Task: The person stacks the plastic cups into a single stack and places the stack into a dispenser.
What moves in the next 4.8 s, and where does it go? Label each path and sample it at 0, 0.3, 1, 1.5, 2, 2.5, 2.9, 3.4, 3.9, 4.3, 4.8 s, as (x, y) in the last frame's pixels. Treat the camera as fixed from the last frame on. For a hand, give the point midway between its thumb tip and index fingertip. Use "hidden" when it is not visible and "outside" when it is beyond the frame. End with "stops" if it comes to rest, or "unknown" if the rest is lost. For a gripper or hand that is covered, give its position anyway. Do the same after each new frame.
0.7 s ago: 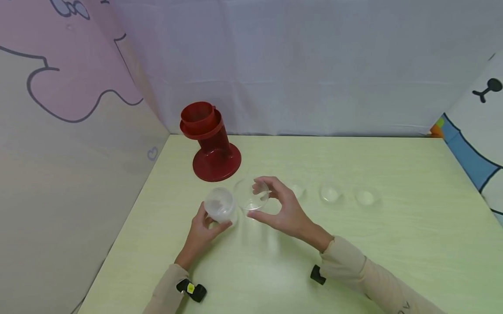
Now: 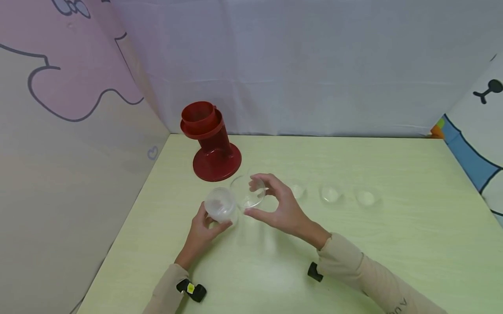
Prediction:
clear plastic cup: (248, 194) (247, 193) (243, 189) (239, 187) (236, 185) (233, 184) (231, 183) (228, 181) (223, 181) (221, 182) (217, 184)
right hand: (247, 195) (246, 194) (243, 190) (238, 189) (236, 187) (233, 185) (231, 184) (229, 181) (224, 180) (221, 181) (218, 182)

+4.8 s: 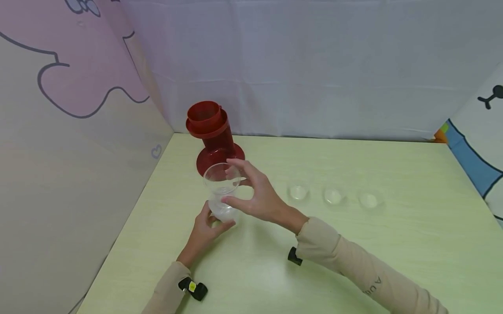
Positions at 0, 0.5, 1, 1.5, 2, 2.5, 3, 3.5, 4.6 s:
clear plastic cup: (222, 182) (221, 185) (221, 189) (220, 190) (221, 191) (222, 194) (222, 196) stops
right hand: (223, 180) (222, 183) (221, 187) (221, 188) (222, 188) (222, 192) (221, 194) stops

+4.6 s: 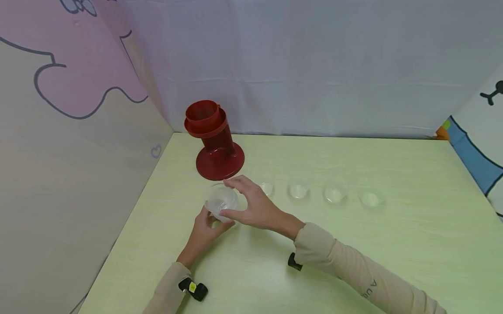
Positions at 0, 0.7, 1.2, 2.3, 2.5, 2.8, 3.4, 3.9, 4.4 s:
right hand: (220, 197) (222, 199) (223, 200) (238, 191) (242, 189) (248, 185) (255, 179) (261, 174) (263, 176)

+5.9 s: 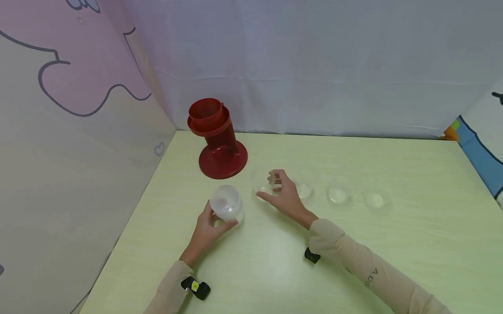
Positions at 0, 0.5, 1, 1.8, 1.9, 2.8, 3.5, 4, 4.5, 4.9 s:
clear plastic cup: (266, 183) (265, 186) (266, 186) (267, 187) (266, 187) (265, 187) (262, 186) (259, 184) (256, 180) (254, 178)

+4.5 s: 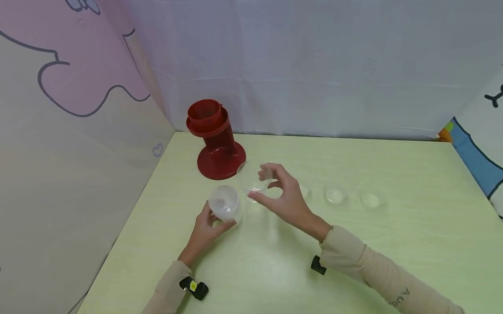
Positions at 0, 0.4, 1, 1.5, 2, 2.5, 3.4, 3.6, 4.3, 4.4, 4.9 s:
clear plastic cup: (255, 180) (253, 177) (247, 175) (241, 175) (233, 176) (228, 178) (222, 186) (221, 188) (222, 193) stops
right hand: (254, 181) (252, 179) (247, 177) (242, 177) (234, 178) (229, 180) (223, 185) (222, 187) (222, 191) stops

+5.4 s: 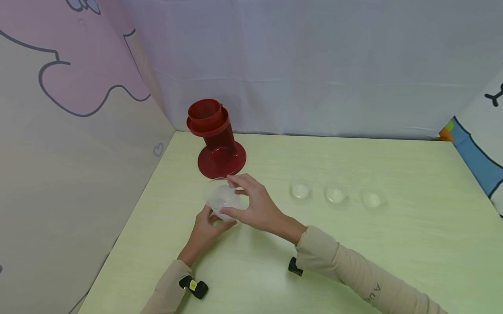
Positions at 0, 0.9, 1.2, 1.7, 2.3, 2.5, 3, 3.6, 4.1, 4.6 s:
right hand: (222, 194) (222, 195) (223, 195) (226, 197) (228, 199) (229, 199) (234, 202) (245, 203) (256, 204) (264, 205)

